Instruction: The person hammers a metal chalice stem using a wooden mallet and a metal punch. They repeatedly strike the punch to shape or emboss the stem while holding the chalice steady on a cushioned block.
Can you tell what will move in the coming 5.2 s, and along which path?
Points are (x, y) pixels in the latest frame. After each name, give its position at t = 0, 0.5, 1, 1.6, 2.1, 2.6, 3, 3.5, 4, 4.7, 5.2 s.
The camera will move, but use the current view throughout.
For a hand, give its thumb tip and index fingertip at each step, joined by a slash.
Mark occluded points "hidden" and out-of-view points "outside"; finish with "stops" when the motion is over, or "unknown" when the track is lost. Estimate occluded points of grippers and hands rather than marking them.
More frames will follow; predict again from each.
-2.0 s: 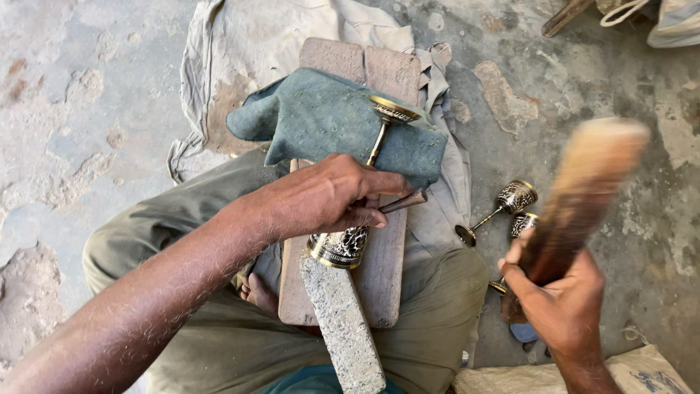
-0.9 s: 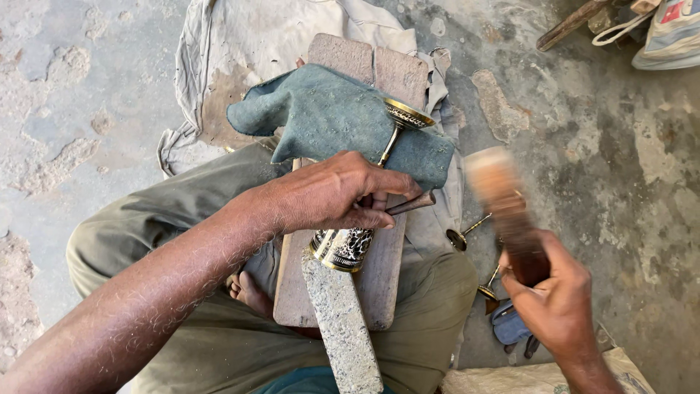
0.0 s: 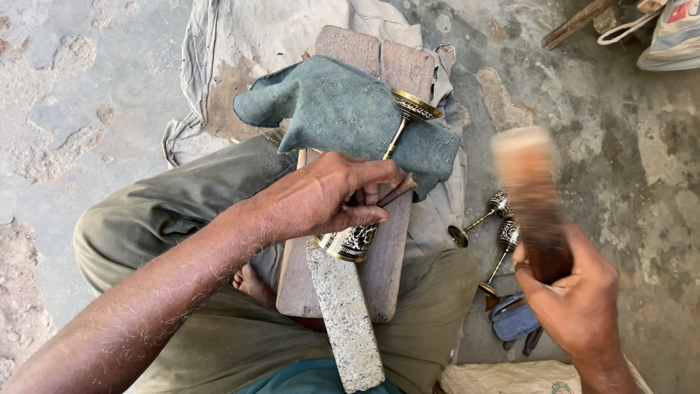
wooden mallet stick: (536, 208) (593, 186) (542, 268) (457, 330) (515, 296) (424, 279) (453, 274) (459, 269) (441, 267) (459, 258) (525, 276)
metal punch: (392, 195) (389, 204) (284, 176) (294, 218) (400, 225) (396, 212) (345, 221) hidden hidden (328, 181) (389, 208)
left hand: (385, 222)/(396, 189) (384, 231)/(400, 192) (308, 206)/(293, 195) (311, 242)/(302, 223) (396, 243)/(406, 223) (401, 237)/(403, 214) (354, 237)/(352, 215) (349, 245)/(351, 225) (347, 238)/(345, 214) (351, 211)/(342, 189) (384, 241)/(387, 210)
right hand: (517, 265)/(525, 240) (525, 244)/(539, 205) (478, 289)/(495, 274) (422, 326)/(434, 325) (447, 322)/(462, 306) (407, 325)/(421, 311) (468, 316)/(494, 282) (471, 308)/(501, 291) (470, 315)/(494, 286) (448, 299)/(465, 294) (458, 327)/(471, 297)

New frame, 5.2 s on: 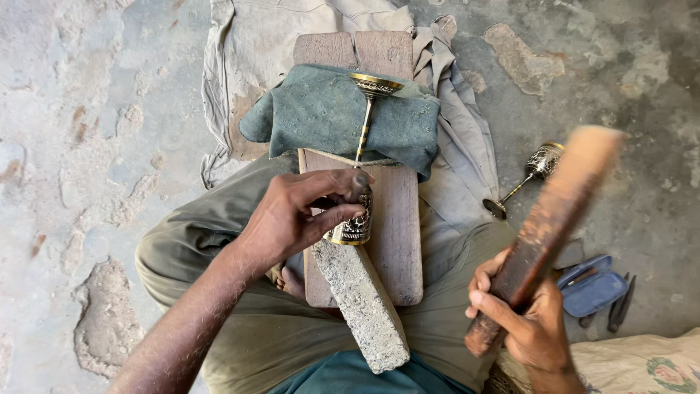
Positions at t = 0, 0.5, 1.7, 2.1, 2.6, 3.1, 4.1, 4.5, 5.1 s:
wooden mallet stick: (544, 235) (548, 239) (506, 262) (502, 263) (572, 266) (632, 271) (470, 209) (473, 210) (494, 199)
metal punch: (357, 187) (381, 201) (386, 213) (389, 215) (390, 215) (371, 189) (359, 189) (361, 190) (368, 188)
left hand: (358, 218)/(355, 189) (372, 225)/(385, 191) (375, 231)/(400, 198) (376, 232)/(403, 202) (376, 233)/(407, 206) (367, 216)/(364, 192) (364, 211)/(358, 172) (364, 212)/(363, 173) (364, 214)/(367, 174)
right hand: (474, 297)/(487, 266) (482, 295)/(508, 262) (504, 306)/(533, 272) (504, 308)/(530, 273) (502, 310)/(532, 271) (513, 298)/(538, 278) (523, 257)/(518, 176) (525, 264)/(517, 182) (524, 267)/(513, 185)

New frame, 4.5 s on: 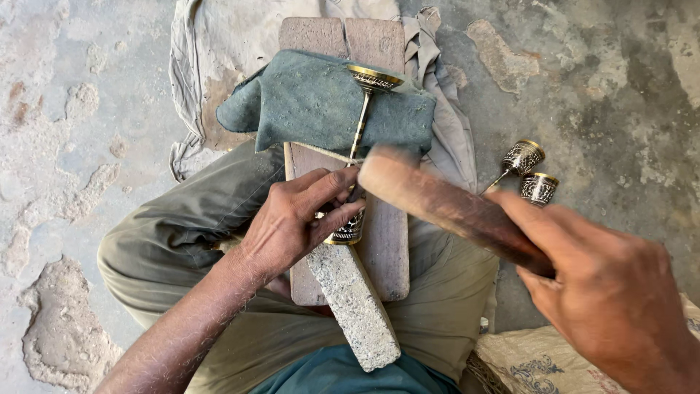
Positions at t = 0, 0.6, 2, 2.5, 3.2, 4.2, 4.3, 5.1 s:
wooden mallet stick: (462, 212) (481, 203) (546, 185) (480, 199) (485, 171) (470, 200) (500, 179) (496, 189)
metal punch: (354, 192) (362, 190) (362, 191) (346, 180) (353, 185) (363, 190) (365, 190) (368, 193)
left hand: (357, 213)/(358, 174) (357, 215)/(362, 175) (359, 217)/(362, 183) (355, 209)/(343, 176) (354, 210)/(349, 169) (361, 213)/(366, 170) (361, 214)/(368, 172) (364, 215)/(370, 178)
right hand: (507, 264)/(505, 187) (507, 267)/(501, 190) (507, 250)/(538, 180) (520, 253)/(531, 186) (501, 241)/(516, 180) (490, 245)/(508, 185) (492, 251)/(506, 188) (500, 255)/(518, 196)

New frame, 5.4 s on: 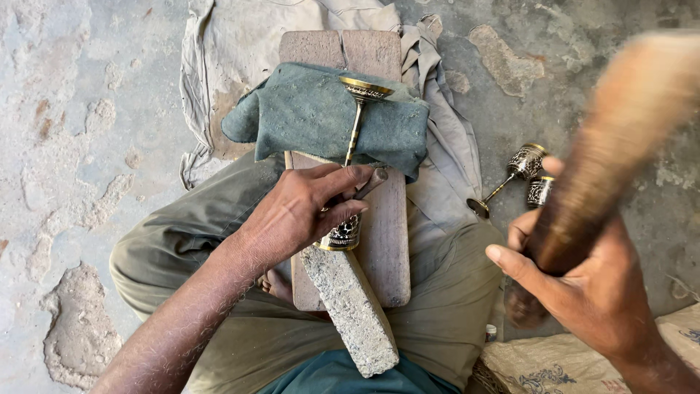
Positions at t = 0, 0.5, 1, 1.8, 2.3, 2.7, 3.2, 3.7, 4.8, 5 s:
wooden mallet stick: (591, 186) (467, 200) (529, 154) (608, 213) (594, 175) (443, 214) (414, 211) (407, 203) (466, 221) (470, 218)
metal punch: (366, 187) (365, 184) (355, 185) (367, 200) (311, 208) (312, 216) (314, 219) (320, 214) (330, 216) (331, 214)
left hand: (364, 212)/(368, 172) (364, 205)/(366, 169) (357, 211)/(357, 174) (359, 221)/(373, 185) (336, 220)/(312, 202) (341, 220)/(318, 207) (339, 216)/(320, 203) (340, 219)/(325, 199) (347, 221)/(333, 206) (348, 222)/(338, 200)
right hand: (505, 256)/(545, 189) (495, 255)/(499, 181) (507, 238)/(519, 176) (503, 247)/(536, 198) (523, 275)/(559, 212) (521, 226)/(512, 198) (505, 249)/(496, 197) (495, 236)/(492, 204) (518, 240)/(517, 192) (517, 243)/(516, 196)

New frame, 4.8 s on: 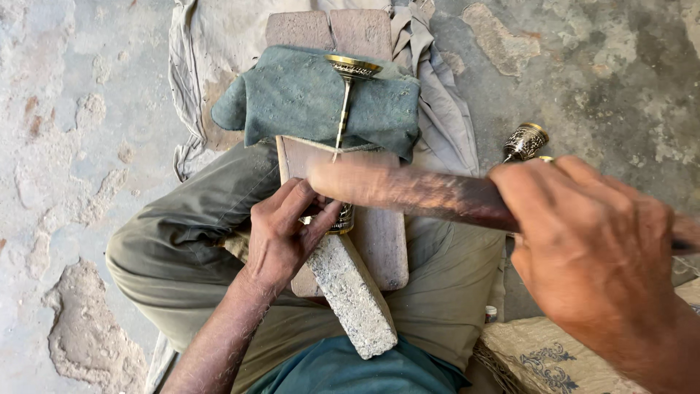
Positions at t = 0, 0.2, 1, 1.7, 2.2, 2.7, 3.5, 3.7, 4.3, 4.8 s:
wooden mallet stick: (454, 199) (458, 196) (404, 161) (415, 161) (464, 213) (451, 208) (460, 227) (465, 248) (495, 248) (504, 291)
metal punch: (320, 202) (322, 200) (311, 192) (265, 201) (305, 201) (299, 206) (205, 174) (305, 194) (376, 207) (386, 228)
left hand: (338, 207)/(323, 192) (339, 208)/(328, 185) (331, 204)/(312, 191) (295, 198)/(277, 195) (346, 223)/(309, 183) (321, 215)/(324, 185) (208, 189)/(217, 170) (306, 212)/(308, 203) (363, 227)/(392, 200) (371, 232)/(407, 222)
right hand: (506, 215)/(503, 167) (505, 218)/(500, 170) (489, 209)/(479, 149) (487, 193)/(484, 155) (400, 238)/(413, 235) (397, 236)/(408, 227) (396, 239)/(408, 237) (396, 245)/(412, 238) (429, 301)/(442, 263) (433, 294)/(448, 294)

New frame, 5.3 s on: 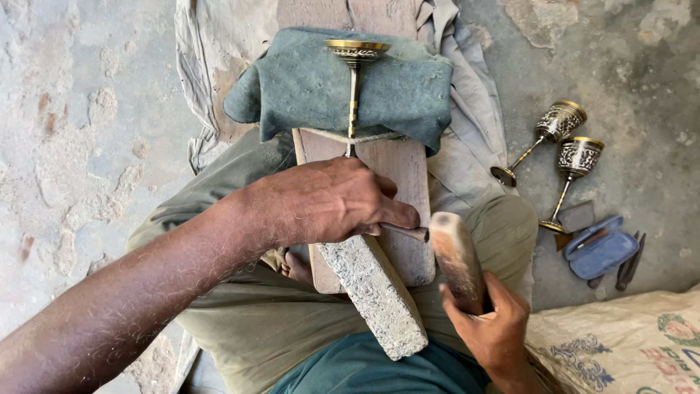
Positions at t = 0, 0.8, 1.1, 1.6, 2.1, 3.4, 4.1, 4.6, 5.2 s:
wooden mallet stick: (459, 266) (458, 261) (491, 259) (489, 262) (475, 257) (492, 254) (508, 206) (459, 194) (467, 199)
metal punch: (401, 230) (399, 224) (396, 226) (394, 225) (392, 222) (385, 216) (349, 194) stops
left hand: (392, 220)/(425, 219) (383, 231)/(420, 220) (386, 225)/(423, 214) (382, 231)/(423, 213) (382, 220)/(419, 207) (357, 206)/(397, 203) (354, 218)/(341, 183) (353, 213)/(345, 178) (356, 214)/(350, 179)
right hand: (449, 291)/(465, 299) (442, 297)/(462, 288) (448, 294)/(468, 291) (455, 295)/(474, 294) (457, 299)/(476, 292) (472, 294)/(494, 287) (524, 252)/(543, 179) (535, 249)/(511, 163) (534, 243)/(514, 170)

